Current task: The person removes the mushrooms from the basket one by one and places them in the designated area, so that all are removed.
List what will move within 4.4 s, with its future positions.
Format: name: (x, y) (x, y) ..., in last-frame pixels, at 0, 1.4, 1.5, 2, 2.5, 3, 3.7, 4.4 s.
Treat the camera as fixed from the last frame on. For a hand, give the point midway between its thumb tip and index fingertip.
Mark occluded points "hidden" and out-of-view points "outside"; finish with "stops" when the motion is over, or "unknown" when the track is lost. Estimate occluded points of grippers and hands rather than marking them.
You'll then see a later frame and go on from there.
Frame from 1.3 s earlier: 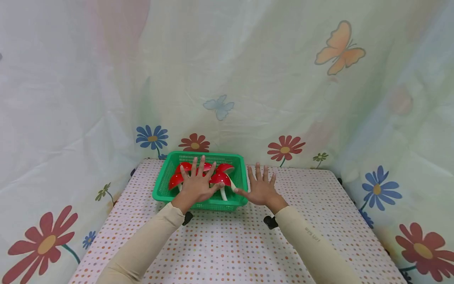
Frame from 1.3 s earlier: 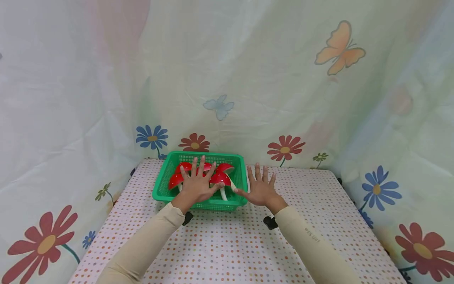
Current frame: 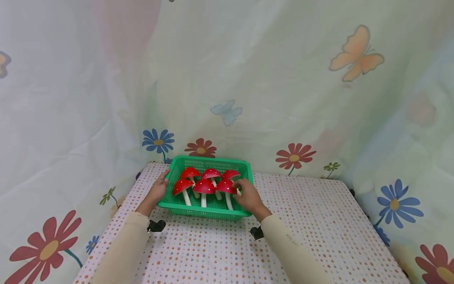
red-capped toy mushroom: (226, 190) (226, 190) (225, 190) (224, 188) (226, 189) (230, 184) (264, 172) (268, 185)
right hand: (243, 191) (247, 191) (247, 191) (243, 187) (245, 188) (250, 185) (284, 174) (284, 188)

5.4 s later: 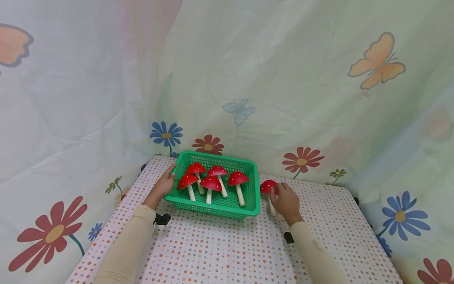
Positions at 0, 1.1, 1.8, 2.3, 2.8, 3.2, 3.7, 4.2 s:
red-capped toy mushroom: (211, 187) (211, 187) (210, 183) (210, 182) (210, 181) (211, 180) (216, 175) (247, 168)
right hand: (283, 189) (230, 187) (228, 184) (228, 186) (228, 183) (230, 180) (237, 174) (268, 168)

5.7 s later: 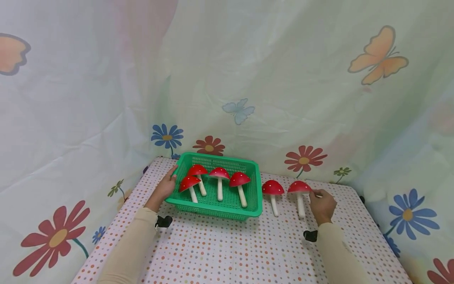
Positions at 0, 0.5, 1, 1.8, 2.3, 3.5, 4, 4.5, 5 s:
red-capped toy mushroom: (190, 186) (190, 186) (190, 186) (190, 186) (190, 186) (190, 186) (189, 185) (192, 182) (199, 168)
right hand: (323, 193) (322, 197) (327, 195) (263, 178) (214, 177) (205, 183) (205, 183) (209, 177) (219, 164)

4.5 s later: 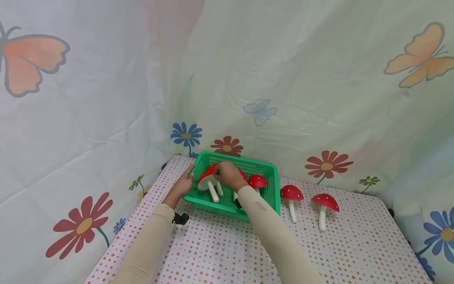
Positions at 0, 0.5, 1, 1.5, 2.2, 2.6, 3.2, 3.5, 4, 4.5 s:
red-capped toy mushroom: (209, 181) (216, 168) (245, 159) (305, 168) (354, 189) (361, 203) (354, 209) stops
right hand: (225, 177) (236, 165) (268, 160) (329, 171) (380, 195) (387, 210) (380, 215) (381, 219) (370, 201) (304, 175)

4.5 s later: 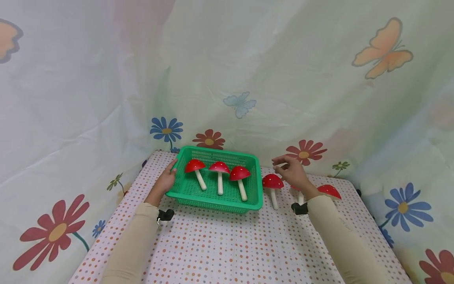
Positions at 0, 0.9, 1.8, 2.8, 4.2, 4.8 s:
red-capped toy mushroom: (220, 171) (220, 171) (220, 172) (221, 170) (260, 170) (283, 195)
right hand: (283, 165) (240, 156) (236, 171) (238, 168) (282, 167) (307, 196)

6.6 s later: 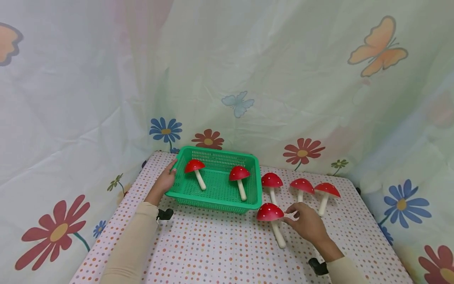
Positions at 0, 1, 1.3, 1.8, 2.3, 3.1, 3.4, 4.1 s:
red-capped toy mushroom: (239, 177) (239, 177) (239, 177) (236, 177) (224, 179) (216, 182) (217, 182) (217, 174)
right hand: (294, 217) (254, 175) (253, 173) (253, 172) (241, 167) (223, 176) (226, 174) (233, 167)

